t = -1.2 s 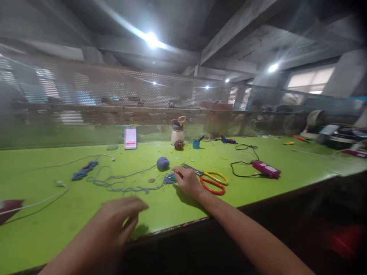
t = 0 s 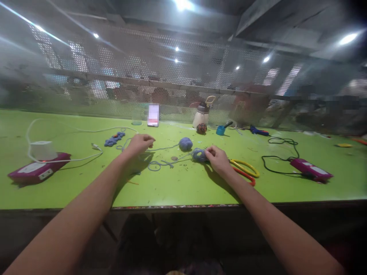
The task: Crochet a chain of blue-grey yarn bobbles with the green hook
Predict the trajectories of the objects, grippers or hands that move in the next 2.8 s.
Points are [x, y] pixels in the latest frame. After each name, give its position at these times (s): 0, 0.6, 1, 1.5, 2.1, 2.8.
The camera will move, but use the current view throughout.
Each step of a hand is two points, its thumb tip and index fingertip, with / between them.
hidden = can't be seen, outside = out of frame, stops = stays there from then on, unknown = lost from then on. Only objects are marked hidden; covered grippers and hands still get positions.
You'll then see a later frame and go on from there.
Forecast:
green crochet hook: [203, 154] [202, 158] [205, 158] [213, 147] [205, 151] [230, 124]
small blue-grey crochet piece with trailing yarn: [199, 156] [197, 163] [197, 163] [197, 163] [197, 162] [212, 141]
left hand: [154, 143]/[155, 143] [166, 152]/[166, 153] [162, 148]/[160, 147] [162, 148]/[161, 151] [156, 150]/[155, 145] [163, 140]/[163, 137]
right hand: [203, 150]/[204, 153] [204, 152]/[204, 149] [201, 162]/[202, 158] [206, 152]/[207, 148] [202, 155]/[204, 153] [214, 133]/[222, 137]

